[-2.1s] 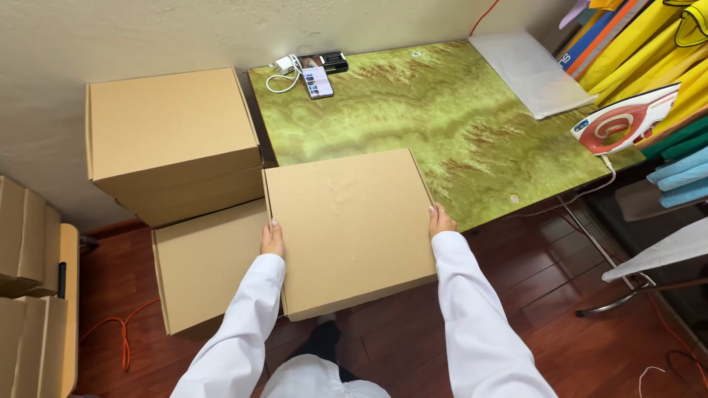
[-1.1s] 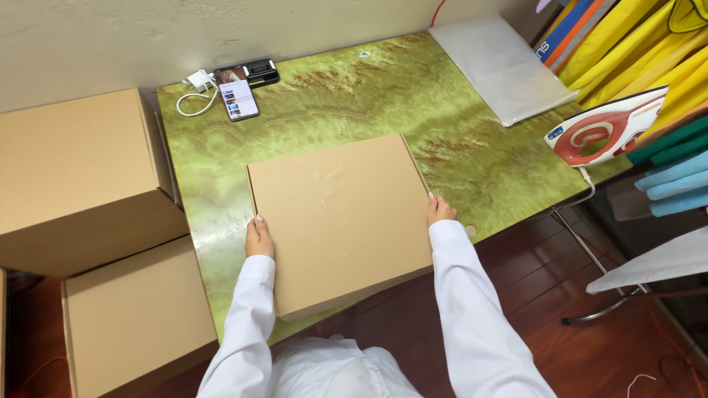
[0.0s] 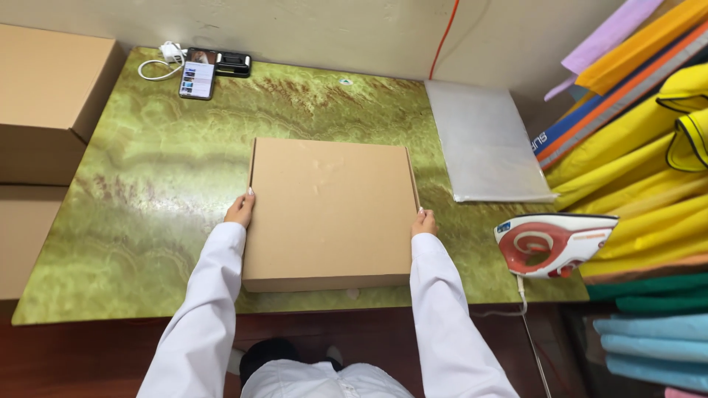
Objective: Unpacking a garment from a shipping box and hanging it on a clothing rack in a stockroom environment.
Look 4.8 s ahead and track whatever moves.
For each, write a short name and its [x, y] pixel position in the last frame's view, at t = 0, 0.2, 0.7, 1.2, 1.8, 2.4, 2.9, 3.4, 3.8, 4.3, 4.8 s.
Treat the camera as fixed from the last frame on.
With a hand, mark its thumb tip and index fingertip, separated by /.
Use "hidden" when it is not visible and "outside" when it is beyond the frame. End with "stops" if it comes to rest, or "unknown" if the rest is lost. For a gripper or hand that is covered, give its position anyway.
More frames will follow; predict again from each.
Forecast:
brown cardboard mailer box: [331, 212] [344, 196] [350, 189] [342, 185] [344, 186] [343, 189] [353, 191] [356, 156] [356, 124] [352, 117] [349, 113]
left hand: [255, 192]/[250, 194] [248, 214]/[250, 217] [260, 236]/[257, 236] [250, 234]/[251, 234] [258, 229]/[256, 237] [264, 234]/[255, 256] [264, 177]/[260, 199] [233, 49]/[264, 72] outside outside [268, 56]/[288, 58]
right hand: [422, 210]/[421, 212] [432, 204]/[431, 207] [431, 195]/[430, 198] [433, 193]/[423, 190] [430, 222]/[421, 227] [413, 241]/[416, 241] [463, 193]/[467, 193] [543, 89]/[502, 96] [488, 44]/[489, 23] [461, 48]/[459, 32] [448, 104]/[439, 98]

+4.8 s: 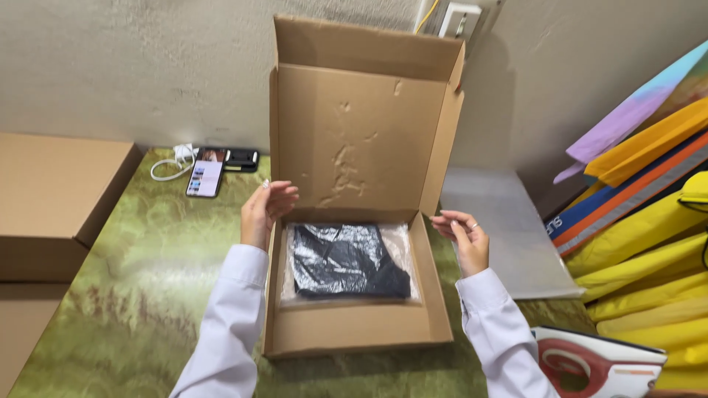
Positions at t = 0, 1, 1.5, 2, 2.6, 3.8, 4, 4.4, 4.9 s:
clear plastic zip bag: [350, 263] [349, 263] [352, 269] [350, 263] [352, 266] [365, 276] [370, 271] [377, 280] [365, 288]
black shorts: [345, 261] [345, 262] [349, 268] [348, 263] [347, 265] [335, 269] [340, 273] [349, 278] [343, 283]
left hand: [267, 185]/[287, 183] [310, 311]/[296, 276] [310, 297]/[302, 297] [303, 297]/[309, 282] [308, 262]/[309, 252] [265, 265]/[268, 255] [241, 260]/[272, 249] [312, 271]/[308, 269] [364, 279]/[354, 285]
right hand: [454, 221]/[443, 214] [405, 311]/[414, 288] [406, 305]/[411, 309] [412, 295]/[407, 285] [403, 274]/[404, 270] [513, 274]/[470, 256] [475, 263]/[471, 260] [468, 269]/[482, 265] [354, 296]/[354, 280]

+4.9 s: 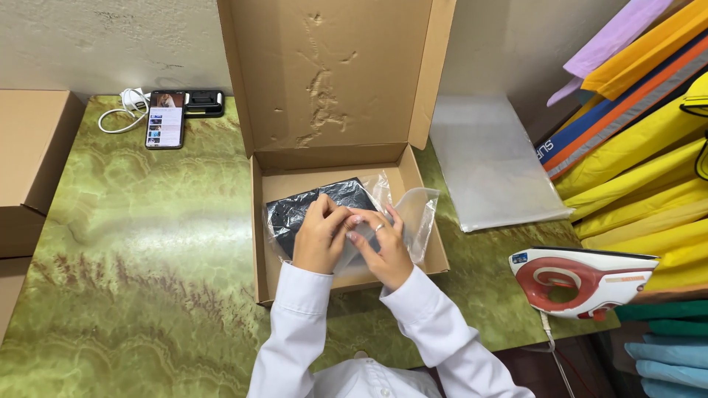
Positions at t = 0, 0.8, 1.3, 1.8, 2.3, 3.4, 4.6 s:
clear plastic zip bag: [360, 227] [364, 234] [360, 234] [355, 250] [359, 267] [360, 242] [341, 232]
black shorts: [315, 216] [315, 216] [315, 216] [315, 216] [315, 216] [315, 216] [339, 237]
left hand: [359, 215]/[348, 223] [302, 201]/[300, 219] [265, 204]/[264, 220] [441, 242]/[439, 234] [440, 253]/[435, 252] [320, 246]/[318, 232] [296, 228]/[295, 220]
right hand: [349, 235]/[348, 218] [401, 228]/[403, 228] [463, 222]/[462, 226] [444, 231]/[439, 230] [451, 244]/[445, 243] [352, 256]/[346, 253] [331, 268]/[326, 226]

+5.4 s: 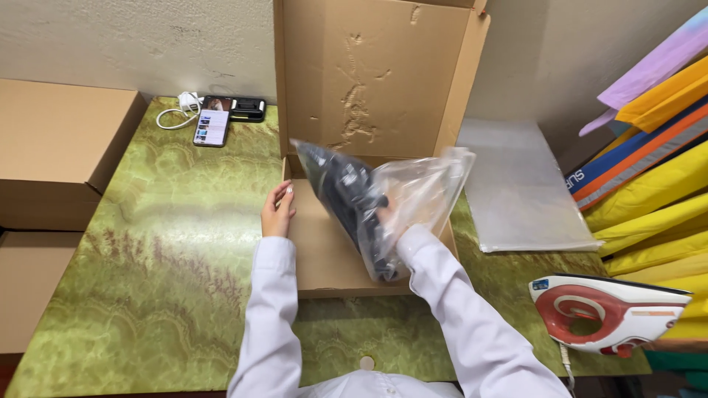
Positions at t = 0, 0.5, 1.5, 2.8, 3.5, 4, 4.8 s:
clear plastic zip bag: [385, 205] [389, 204] [355, 200] [341, 209] stops
black shorts: [354, 205] [369, 208] [504, 183] [374, 229] [203, 291] outside outside
left hand: [292, 190]/[289, 182] [305, 169]/[309, 190] [251, 175]/[265, 177] [388, 193]/[362, 183] [124, 271]/[135, 259] outside outside
right hand: [376, 204]/[379, 193] [404, 172]/[416, 163] [513, 184]/[526, 171] [390, 193]/[376, 183] [234, 224]/[227, 213] [16, 373]/outside outside

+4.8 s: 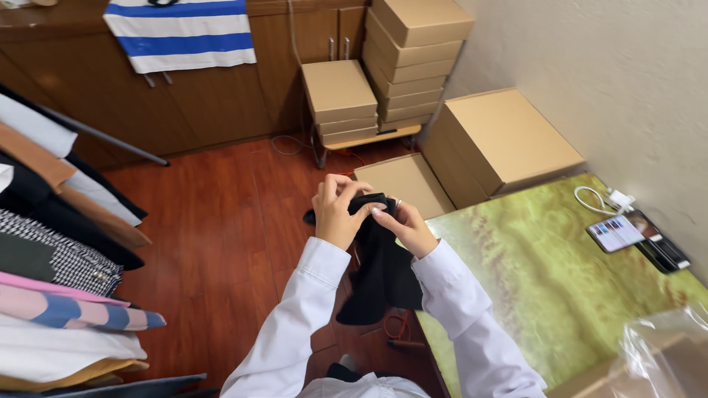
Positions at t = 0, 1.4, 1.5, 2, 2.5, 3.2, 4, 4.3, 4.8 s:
black shorts: [378, 263] [235, 190] [214, 187] [148, 144] [107, 98] [94, 61] [62, 57] [16, 65] [7, 69]
left hand: [381, 203]/[368, 191] [106, 207]/[113, 215] [81, 203]/[89, 209] outside/[0, 125] outside outside outside outside outside
right hand: [375, 211]/[381, 217] [317, 122]/[316, 125] [294, 112]/[292, 110] [214, 72]/[215, 67] [171, 34]/[177, 44] outside/[119, 2] outside outside outside

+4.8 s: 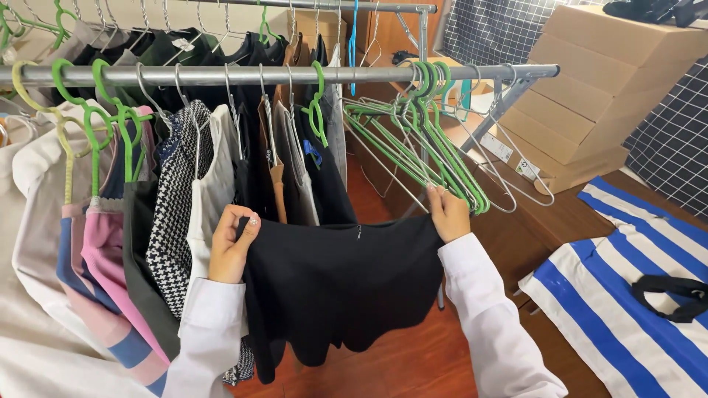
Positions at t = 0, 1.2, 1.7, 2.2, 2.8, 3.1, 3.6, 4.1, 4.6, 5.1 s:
black shorts: [341, 282] outside outside outside outside outside outside outside outside outside
white wire hanger: [389, 153] [414, 280] [497, 352] [473, 382] outside [488, 369] [452, 370] [456, 367] outside outside
left hand: [253, 213]/[253, 219] [422, 289]/[428, 322] [479, 382]/outside [461, 377]/outside [413, 351]/outside [375, 327]/[364, 390] [414, 363]/outside [368, 321]/[373, 375] [377, 323]/[360, 345] [422, 367]/[399, 375]
right hand: [429, 190]/[433, 208] [524, 374]/outside [552, 353]/[530, 382] [509, 371]/outside [471, 382]/outside [516, 362]/outside [476, 354]/outside [485, 362]/outside [468, 387]/outside [457, 394]/outside

